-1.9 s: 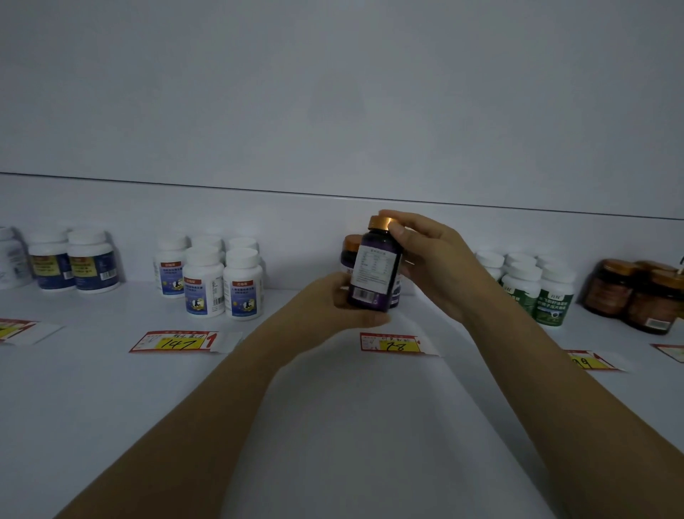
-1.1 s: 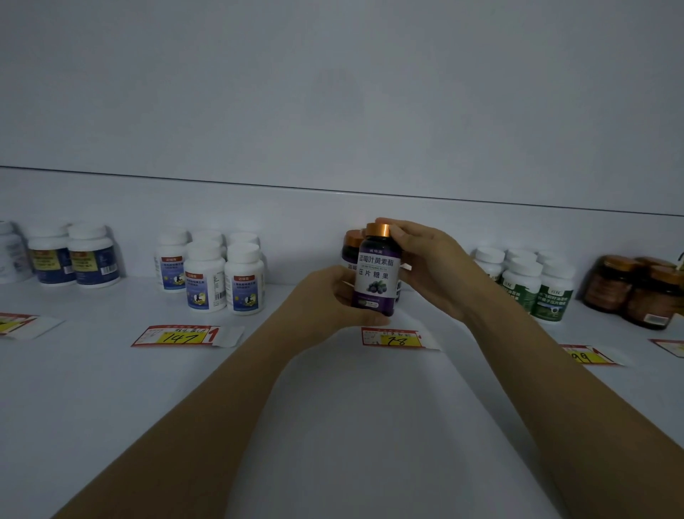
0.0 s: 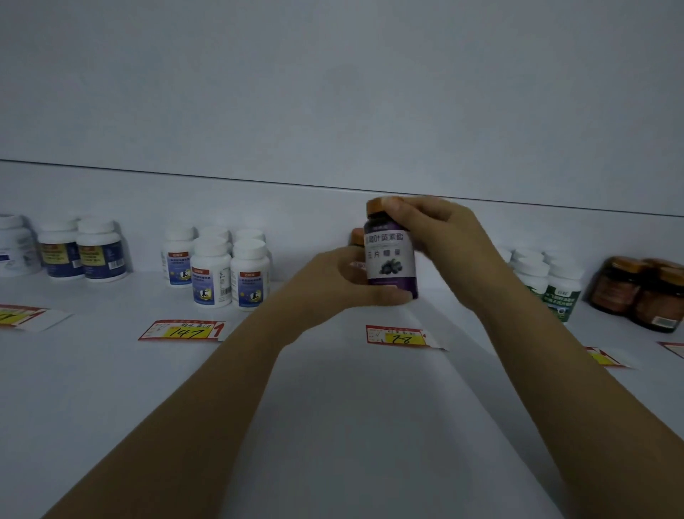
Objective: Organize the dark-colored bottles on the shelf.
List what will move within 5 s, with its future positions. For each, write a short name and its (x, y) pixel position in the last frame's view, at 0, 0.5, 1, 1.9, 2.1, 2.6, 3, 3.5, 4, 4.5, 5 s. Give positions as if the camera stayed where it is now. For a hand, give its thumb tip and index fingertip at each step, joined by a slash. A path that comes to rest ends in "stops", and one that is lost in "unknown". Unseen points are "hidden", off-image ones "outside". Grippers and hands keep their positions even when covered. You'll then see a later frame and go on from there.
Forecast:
dark bottle with orange cap and purple label: (389, 250) (388, 281) (386, 267) (422, 269) (421, 267) (430, 271) stops
white bottle with green label: (530, 280) (530, 280) (530, 280) (530, 280) (530, 280) (530, 280) (546, 292) (555, 288) (592, 281) (596, 283) (584, 275)
left hand: (405, 297)/(396, 263) (379, 252)/(400, 290) (386, 299)/(386, 279) (347, 317)/(336, 293) (348, 317)/(336, 292) (430, 301)/(413, 292) (525, 331)/(499, 303) (539, 330)/(503, 304) (593, 320)/(576, 297) (592, 319)/(562, 291) (586, 311)/(544, 276)
right hand: (383, 203)/(378, 205) (384, 235)/(382, 256) (382, 232)/(382, 220) (424, 253)/(431, 231) (423, 254)/(432, 230) (517, 215)/(512, 202) (531, 265)/(518, 254) (530, 263)/(526, 253) (581, 234)/(558, 239) (579, 236)/(576, 243) (581, 235)/(559, 235)

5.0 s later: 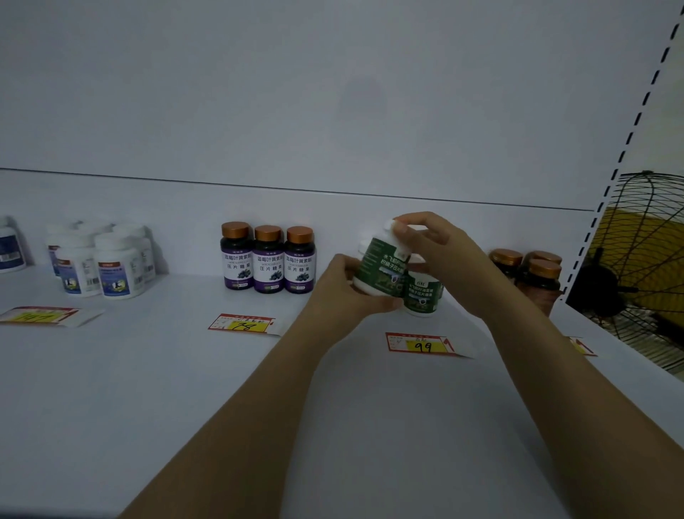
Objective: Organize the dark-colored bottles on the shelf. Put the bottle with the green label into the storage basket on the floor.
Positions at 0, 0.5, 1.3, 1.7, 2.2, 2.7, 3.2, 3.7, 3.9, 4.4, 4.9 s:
white bottle with green label: (384, 261) (384, 263) (396, 267) (393, 271) (396, 272) (428, 278) (283, 252) outside hidden hidden outside
left hand: (403, 297)/(375, 265) (408, 297)/(385, 266) (404, 306)/(398, 271) (403, 311)/(391, 272) (403, 308)/(386, 272) (388, 327)/(363, 292) (236, 324)/(210, 293) outside unknown
right hand: (397, 223)/(389, 224) (398, 226)/(387, 225) (409, 237)/(393, 227) (404, 244)/(388, 232) (398, 241)/(394, 221) (416, 255)/(411, 232) (257, 225)/(258, 198) outside unknown

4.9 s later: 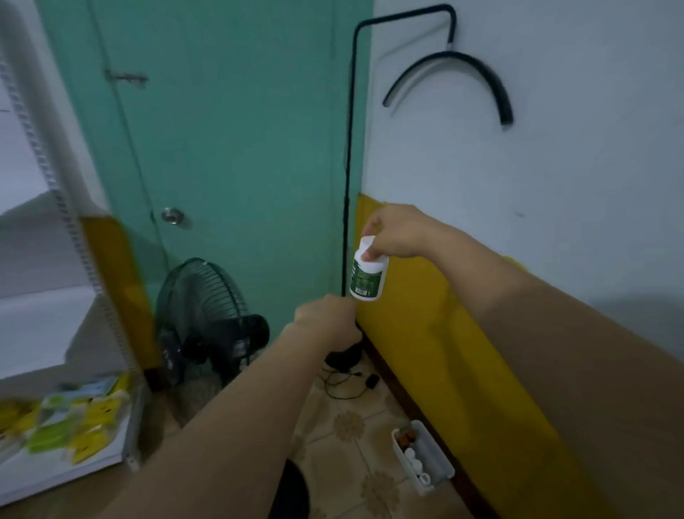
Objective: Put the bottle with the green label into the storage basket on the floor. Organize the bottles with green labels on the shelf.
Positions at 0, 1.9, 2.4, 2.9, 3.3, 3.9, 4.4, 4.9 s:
white bottle with green label: (369, 269) hidden (417, 437) (417, 437) (417, 437) hidden hidden hidden
left hand: (357, 325)/(349, 314) (399, 455)/(395, 447) (403, 399)/(397, 395) (422, 298)/(414, 294) (460, 252)/(454, 243) outside unknown

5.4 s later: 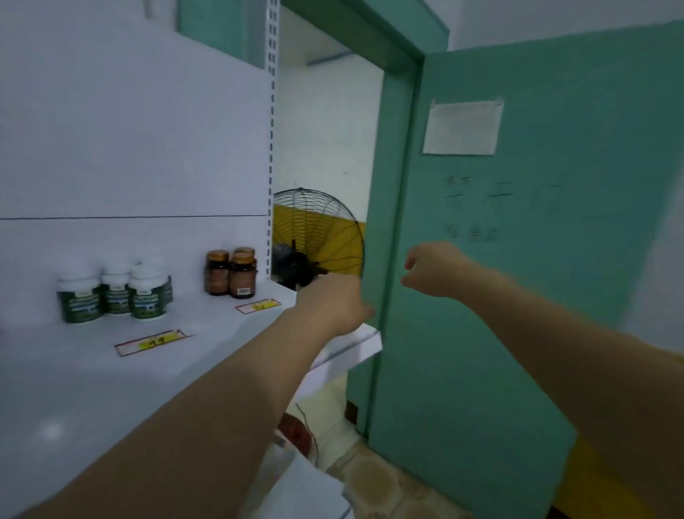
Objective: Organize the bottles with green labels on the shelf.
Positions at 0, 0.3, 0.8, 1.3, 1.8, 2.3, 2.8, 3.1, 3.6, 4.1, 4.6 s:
white bottle with green label: (147, 292) (147, 292) (147, 292) (143, 294) (102, 293) (118, 284) (118, 282) (118, 279) (122, 279) stops
left hand: (374, 304)/(356, 302) (259, 279)/(242, 277) (96, 324)/(73, 319) (98, 341)/(77, 328) (132, 316)/(102, 292) (145, 311)/(131, 292) (146, 307)/(120, 288) (143, 301)/(117, 283) (146, 308)/(120, 286) (146, 314)/(131, 292) (148, 315)/(131, 293)
right hand: (409, 273)/(413, 271) (288, 258)/(299, 264) (139, 277)/(146, 254) (138, 275)/(144, 267) (95, 261)/(96, 255) (112, 245)/(109, 257) (121, 245)/(114, 248) (128, 249)/(121, 245) (132, 250)/(115, 240) (128, 254)/(107, 242) (120, 262)/(105, 250)

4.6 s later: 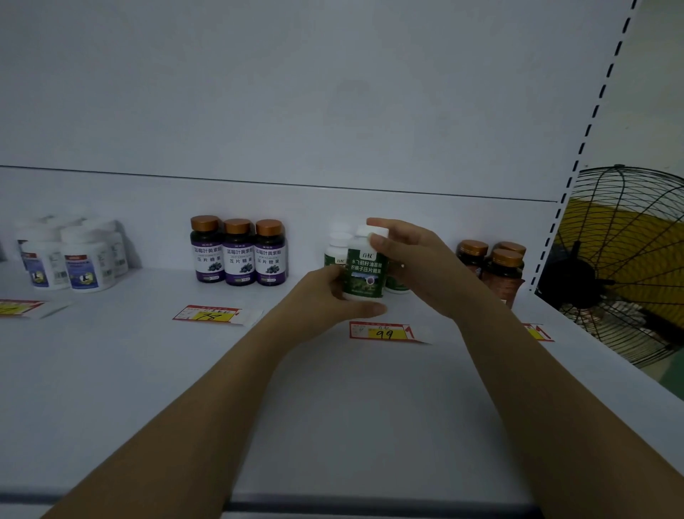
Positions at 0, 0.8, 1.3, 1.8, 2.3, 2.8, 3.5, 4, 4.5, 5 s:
white bottle with green label: (366, 264) (351, 245) (369, 279) (360, 267) (385, 275) (386, 282) stops
white bottle with green label: (338, 249) (338, 249) (338, 249) (338, 249) (338, 249) (320, 259) (281, 241) (327, 267) (337, 265) (324, 263)
left hand: (384, 305)/(374, 275) (371, 282)/(355, 243) (363, 254)/(373, 288) (378, 300)/(361, 260) (386, 346)/(344, 291) (386, 345)/(344, 293) (362, 294)/(332, 271) (365, 300)/(352, 274) (370, 296)/(355, 273) (374, 296)/(343, 259)
right hand: (371, 238)/(362, 222) (349, 240)/(348, 203) (363, 238)/(353, 257) (368, 232)/(368, 219) (385, 255)/(391, 241) (323, 236)/(333, 217) (319, 215)/(332, 191) (344, 217)/(348, 229) (353, 223)/(349, 215) (352, 221)/(350, 214)

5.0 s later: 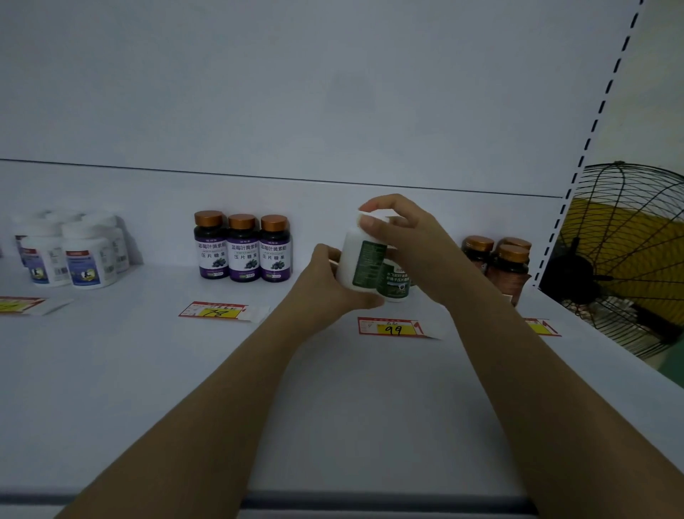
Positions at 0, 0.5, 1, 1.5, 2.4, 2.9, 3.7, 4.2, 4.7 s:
white bottle with green label: (363, 255) (377, 250) (373, 252) (375, 254) (349, 245) (363, 286) (357, 264) (347, 249) (344, 259)
left hand: (385, 291)/(352, 255) (390, 295)/(374, 265) (385, 295)/(373, 266) (387, 295)/(371, 270) (370, 275)/(352, 246) (369, 259)/(369, 299) (367, 306)/(350, 265) (344, 301)/(331, 285) (346, 305)/(334, 283)
right hand: (363, 215)/(360, 209) (379, 211)/(370, 205) (372, 217)/(365, 214) (371, 221)/(362, 232) (344, 231)/(350, 204) (356, 245)/(360, 267) (358, 227)/(360, 215) (341, 220)/(351, 215) (338, 235)/(345, 224)

